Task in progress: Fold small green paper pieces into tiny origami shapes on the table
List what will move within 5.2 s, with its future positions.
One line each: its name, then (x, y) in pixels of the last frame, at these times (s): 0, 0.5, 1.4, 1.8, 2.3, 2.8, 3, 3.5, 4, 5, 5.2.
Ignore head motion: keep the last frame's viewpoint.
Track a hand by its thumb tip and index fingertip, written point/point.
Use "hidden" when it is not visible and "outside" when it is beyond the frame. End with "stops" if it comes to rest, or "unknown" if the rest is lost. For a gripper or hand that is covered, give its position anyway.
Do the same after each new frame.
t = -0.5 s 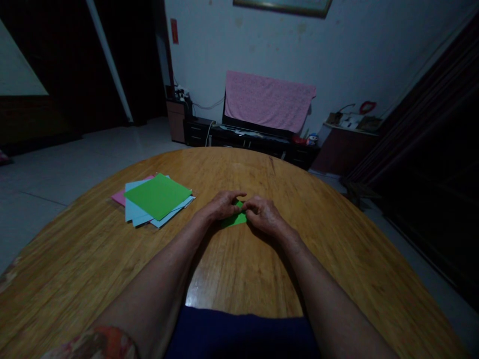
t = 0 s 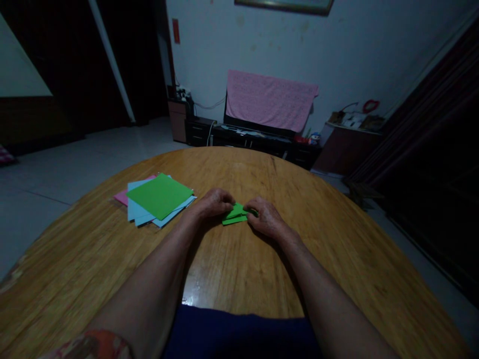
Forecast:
left hand: (230, 210)/(235, 206) (233, 212)/(239, 209) (233, 215)/(240, 216) (237, 212)/(243, 213) (237, 217)/(241, 216) (238, 217)/(240, 218) (238, 216)/(239, 218) (242, 219)/(241, 217) (242, 216)/(239, 218) (236, 214)/(235, 216) (235, 214)/(235, 217)
right hand: (250, 214)/(243, 211) (249, 215)/(241, 215) (249, 222)/(243, 219) (251, 218)/(243, 218) (253, 220)/(244, 219) (256, 219)/(246, 220) (257, 219)/(246, 220) (255, 217)/(247, 218) (250, 219)/(250, 220) stops

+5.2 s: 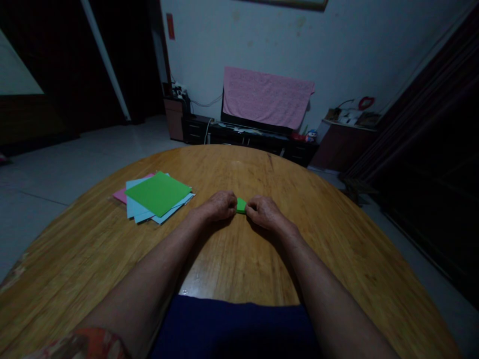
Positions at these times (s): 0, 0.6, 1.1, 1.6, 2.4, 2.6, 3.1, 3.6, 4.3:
right hand: (249, 208)/(249, 217) (246, 209)/(248, 216) (246, 210)/(241, 213) (244, 207)/(241, 211) (243, 207)/(242, 209) (244, 207)/(242, 210) (245, 208)/(243, 210) (247, 208)/(243, 208) (257, 207)/(254, 212)

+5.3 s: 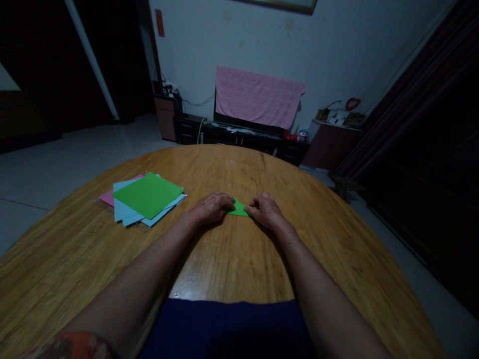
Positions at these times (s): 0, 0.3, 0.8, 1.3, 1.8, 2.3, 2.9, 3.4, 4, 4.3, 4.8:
small folded green paper: (237, 208) (239, 208) (234, 208) (226, 207) (225, 207) (226, 207) (226, 206) (226, 207) (232, 206) stops
right hand: (246, 208)/(250, 208) (252, 209)/(258, 208) (240, 201)/(235, 200) (232, 207)/(230, 204) (227, 206)/(230, 205) (226, 206)/(230, 205) (227, 206)/(230, 204) (230, 206)/(230, 203) (236, 207)/(239, 203) (234, 210)/(239, 205) (234, 214)/(238, 207)

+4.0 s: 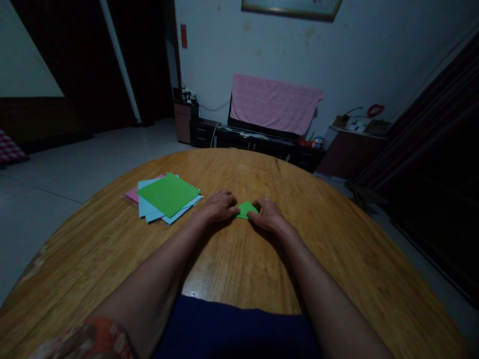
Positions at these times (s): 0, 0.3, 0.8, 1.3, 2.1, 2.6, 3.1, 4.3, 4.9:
small folded green paper: (245, 210) (246, 211) (246, 213) (246, 213) (245, 214) (252, 194) (248, 202) (249, 210) (248, 210)
left hand: (238, 209)/(235, 206) (240, 214)/(240, 207) (238, 216)/(241, 211) (240, 217)/(242, 210) (240, 211)/(249, 207) (247, 200)/(245, 194) (239, 210)/(242, 206) (241, 213)/(241, 217) (235, 212)/(231, 216)
right hand: (250, 213)/(252, 209) (248, 215)/(253, 210) (247, 219)/(252, 213) (247, 220)/(252, 216) (249, 216)/(252, 202) (252, 195)/(251, 195) (255, 203)/(252, 202) (259, 217)/(258, 221) (258, 214)/(260, 222)

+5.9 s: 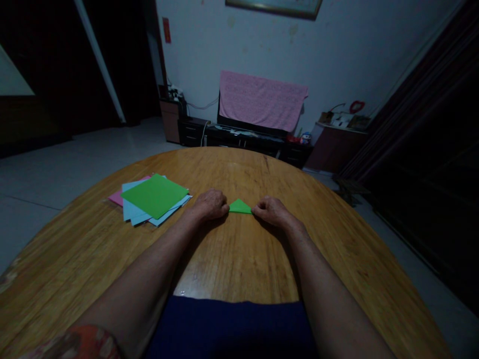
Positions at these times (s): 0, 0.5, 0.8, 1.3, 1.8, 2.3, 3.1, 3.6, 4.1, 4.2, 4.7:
left hand: (227, 206)/(222, 211) (227, 206)/(222, 210) (228, 206)/(221, 210) (227, 206)/(221, 210) (227, 206)/(221, 209) (227, 206)/(222, 210) (228, 206)/(225, 208) (234, 209)/(242, 211) (229, 209)/(242, 209) (229, 209)/(244, 209) (229, 210)/(241, 212)

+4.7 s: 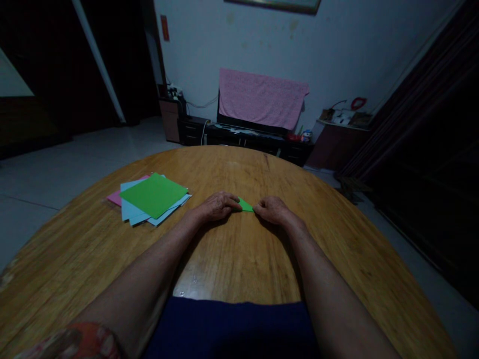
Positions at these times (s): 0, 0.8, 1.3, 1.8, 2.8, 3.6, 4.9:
small folded green paper: (243, 205) (243, 206) (243, 206) (243, 206) (240, 205) (237, 207) (232, 204)
right hand: (257, 207)/(261, 216) (257, 206)/(260, 215) (257, 207)/(259, 215) (256, 209)/(260, 215) (246, 207)/(246, 209) (242, 206)/(238, 205) (238, 207)/(237, 209)

